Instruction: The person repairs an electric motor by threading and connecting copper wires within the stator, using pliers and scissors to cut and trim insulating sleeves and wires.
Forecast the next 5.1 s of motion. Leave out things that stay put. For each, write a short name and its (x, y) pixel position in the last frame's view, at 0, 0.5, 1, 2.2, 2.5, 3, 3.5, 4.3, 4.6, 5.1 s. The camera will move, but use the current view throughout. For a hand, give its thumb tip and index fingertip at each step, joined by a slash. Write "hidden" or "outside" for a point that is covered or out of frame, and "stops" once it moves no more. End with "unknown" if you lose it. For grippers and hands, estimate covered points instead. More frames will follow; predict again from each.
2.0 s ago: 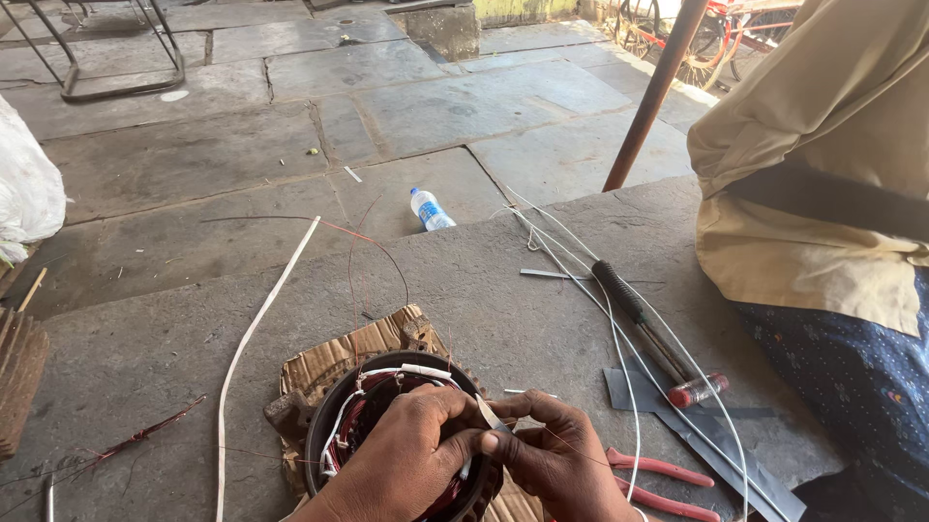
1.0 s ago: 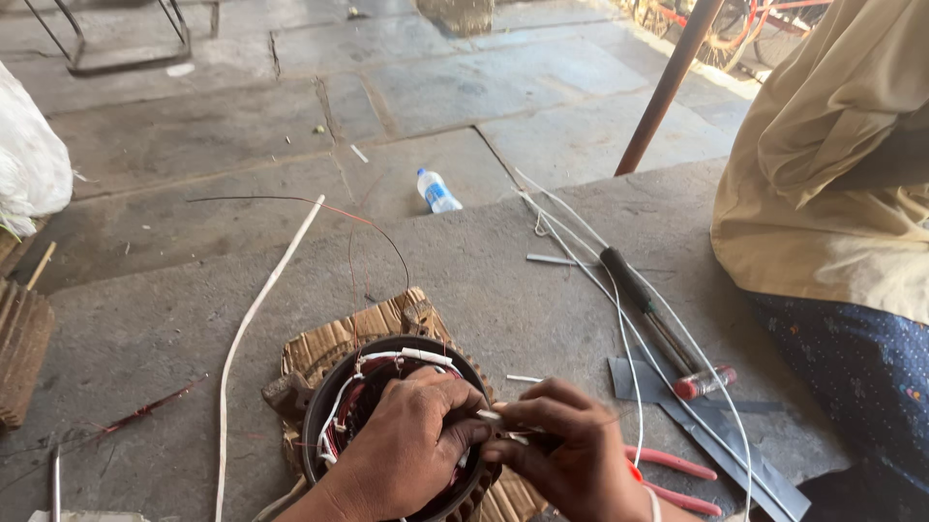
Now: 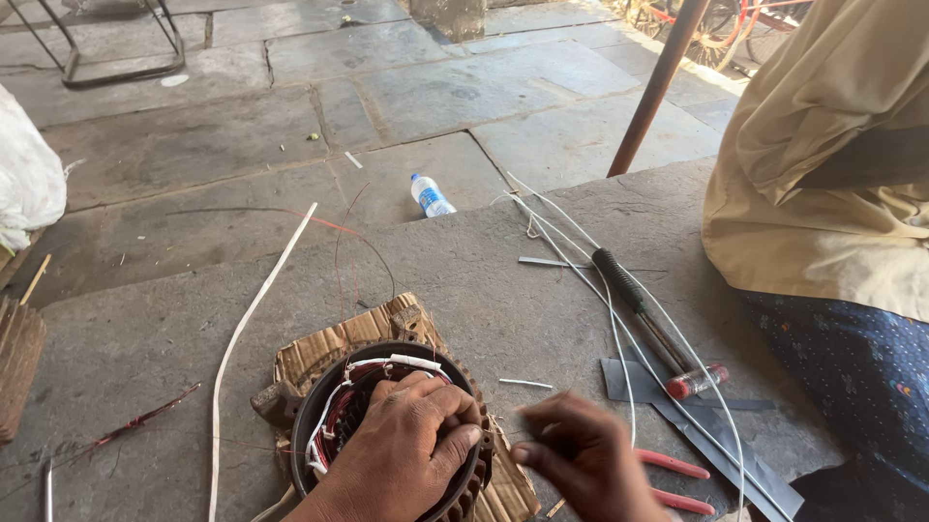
orange-handled scissors: (559, 442) (488, 417) (610, 379) (632, 387) (576, 504) (540, 493) (595, 342) (585, 500) (532, 515) (502, 444)
left hand: (474, 434)/(471, 422) (474, 434)/(466, 412) (473, 433)/(474, 427) (472, 427)/(470, 422) (474, 424)/(470, 421) (456, 434)/(467, 397) (467, 432)/(465, 427) (467, 428)/(461, 417) (466, 427)/(462, 399) (465, 422)/(463, 415)
right hand: (518, 449)/(515, 427) (477, 434)/(482, 427) (531, 460)/(511, 436) (549, 432)/(522, 378) (511, 427)/(499, 390) (485, 446)/(487, 417) (519, 396)/(506, 390) (515, 423)/(514, 394) (476, 429)/(481, 411) (516, 454)/(504, 432)

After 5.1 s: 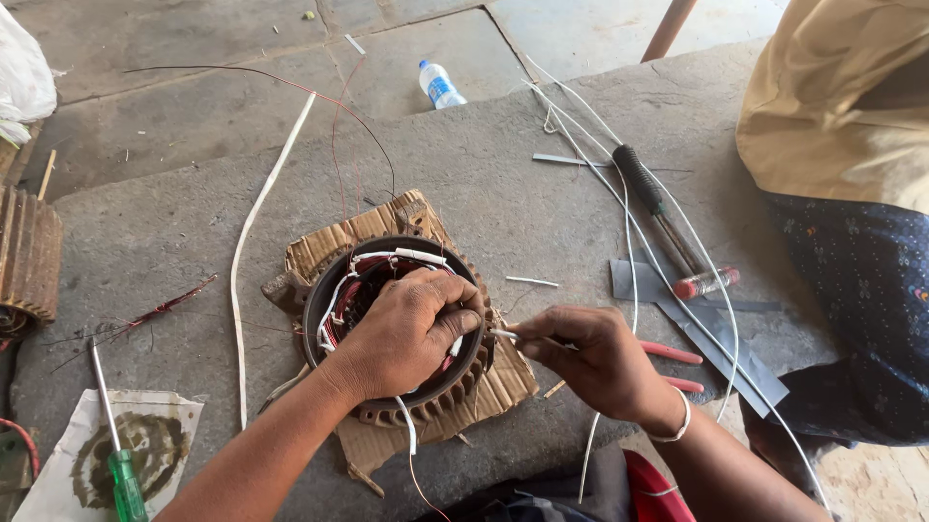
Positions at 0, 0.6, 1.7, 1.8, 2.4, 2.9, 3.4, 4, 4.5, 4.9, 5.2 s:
orange-handled scissors: (508, 335) (592, 326) (531, 222) (565, 233) (566, 311) (536, 368) stops
copper lead wire with white sleeve: (412, 441) (412, 441) (412, 441) (412, 441) (412, 441) (449, 338) (434, 346) (441, 338) (452, 336) (446, 322) (439, 326)
left hand: (475, 318)/(474, 312) (466, 317)/(474, 305) (474, 324)/(480, 319) (478, 329)/(479, 327) (391, 382)/(437, 364) (438, 342)/(438, 318) (433, 343)/(433, 323) (447, 339)/(434, 328) (451, 336)/(436, 332) (449, 335)/(438, 328) (452, 344)/(439, 327)
right hand: (524, 349)/(513, 329) (498, 348)/(481, 305) (499, 348)/(463, 341) (516, 354)/(495, 352) (515, 333)/(496, 291) (491, 358)/(492, 355) (439, 340)/(431, 329) (446, 343)/(433, 316) (459, 323)/(461, 313) (473, 321)/(435, 303) (466, 352)/(442, 340)

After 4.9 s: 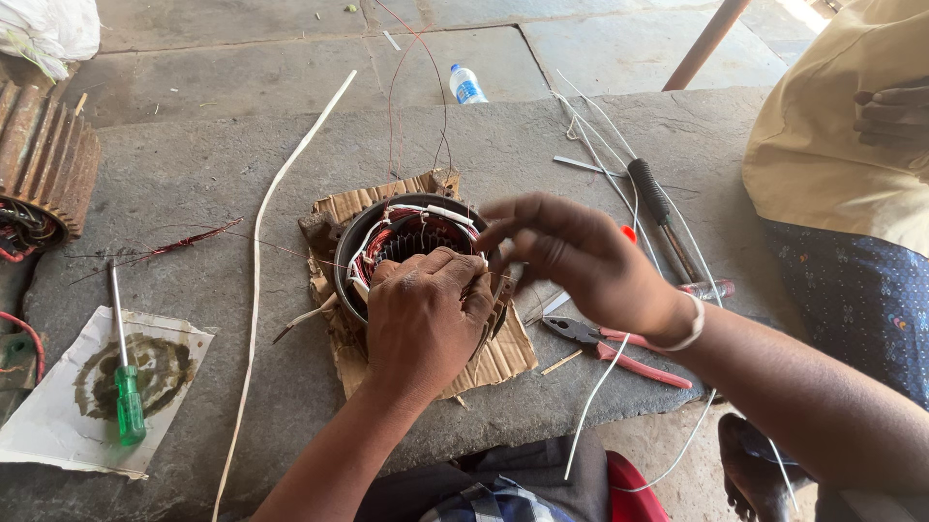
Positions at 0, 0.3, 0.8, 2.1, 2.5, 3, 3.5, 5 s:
copper lead wire with white sleeve: (485, 264) (480, 264) (483, 266) (486, 273) (490, 280) (493, 288) (493, 291) (487, 283)
left hand: (487, 274)/(475, 269) (487, 286)/(475, 271) (488, 286)/(476, 272) (485, 289)/(476, 273) (494, 289)/(483, 279) (486, 291)/(480, 283) (487, 282)/(475, 282) (481, 296)/(477, 285)
right hand: (528, 242)/(492, 227) (505, 285)/(486, 271) (493, 288)/(489, 268) (520, 287)/(495, 273) (494, 280)/(491, 290) (597, 130)/(610, 133) (513, 318)/(530, 321) (502, 288)/(504, 284)

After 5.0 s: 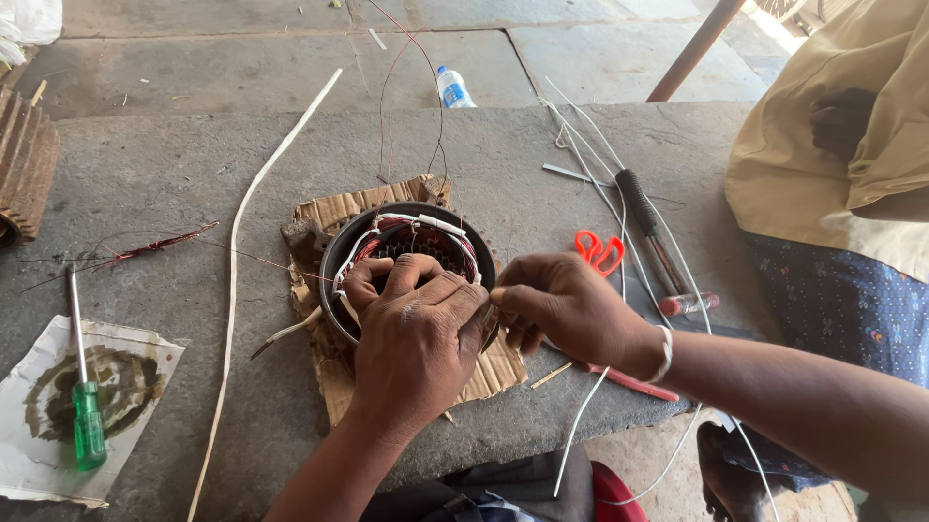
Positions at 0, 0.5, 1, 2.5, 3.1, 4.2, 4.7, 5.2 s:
right hand: (503, 300)/(504, 296) (516, 308)/(499, 299) (508, 307)/(504, 288) (500, 307)/(497, 309) (491, 308)/(503, 306) (496, 303)/(495, 303) (491, 303)/(485, 300) (513, 299)/(497, 290)

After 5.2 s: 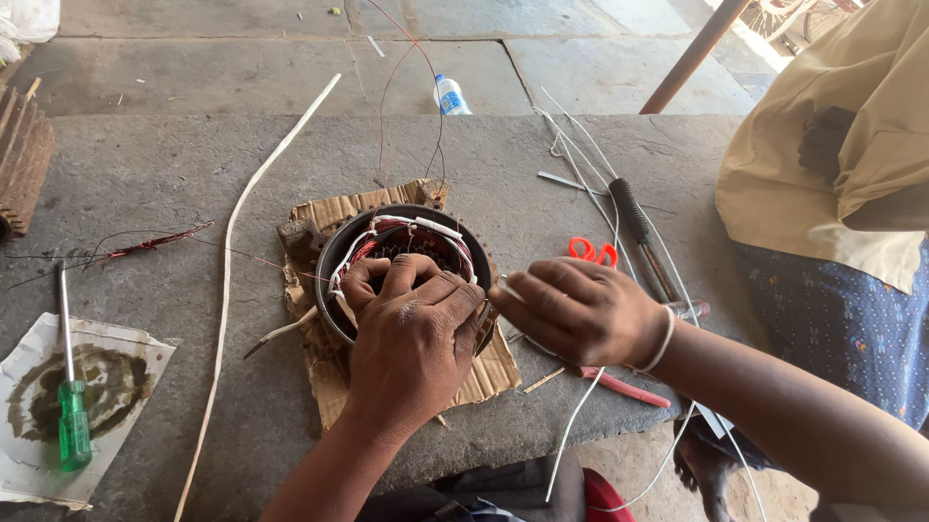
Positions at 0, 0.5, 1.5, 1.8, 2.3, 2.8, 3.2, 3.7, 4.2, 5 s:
red-handled pliers: (602, 374) (602, 374) (602, 374) (602, 374) (650, 271) (664, 332) (660, 342) (527, 391) (522, 365) (516, 363)
copper lead wire with white sleeve: (488, 297) (491, 301) (491, 297) (497, 295) (508, 299) (489, 307) (467, 299) (443, 302) (436, 288) (428, 290)
left hand: (481, 308)/(478, 299) (481, 311)/(478, 304) (480, 317)/(483, 301) (488, 297)/(483, 289) (513, 303)/(509, 281) (535, 302)/(530, 297) (505, 273)/(495, 276) (467, 287)/(465, 287) (468, 296)/(465, 294) (468, 297)/(462, 297)
right hand: (511, 298)/(496, 289) (526, 308)/(509, 287) (510, 302)/(504, 294) (561, 348)/(564, 311) (606, 278)/(602, 258) (604, 308)/(597, 306) (596, 413)/(581, 350) (518, 440)/(464, 403) (503, 407)/(453, 382) (492, 398)/(448, 388)

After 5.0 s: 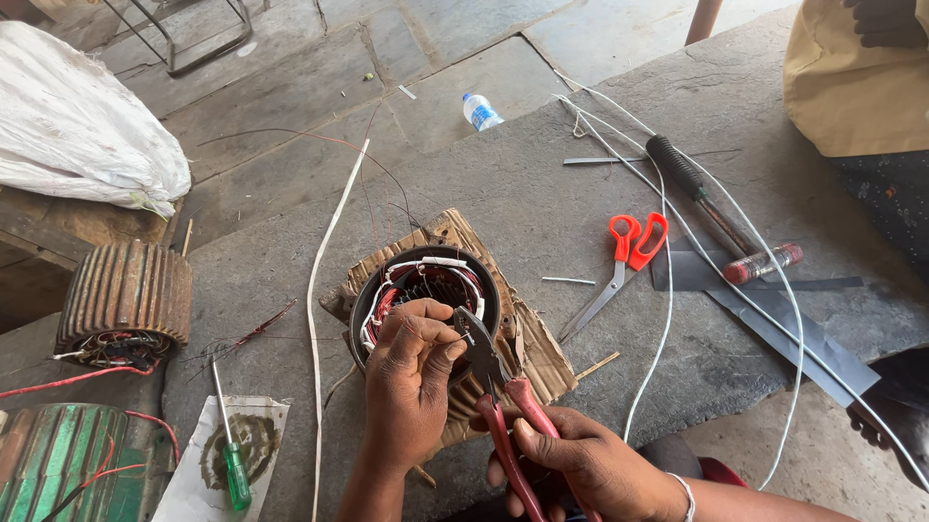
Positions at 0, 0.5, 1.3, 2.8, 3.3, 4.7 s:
red-handled pliers: (504, 394) (505, 396) (557, 423) (580, 333) (615, 371) (589, 332)
copper lead wire with white sleeve: (457, 328) (463, 330) (489, 325) (519, 326) (522, 334) (522, 326)
left hand: (457, 339)/(457, 339) (459, 336)/(458, 335) (250, 345)/(248, 342) (507, 337)/(506, 326) stops
right hand: (519, 423)/(485, 418) (525, 426)/(491, 428) (541, 452)/(516, 405) (678, 320)/(601, 304) (671, 396)/(631, 339) (675, 337)/(618, 300)

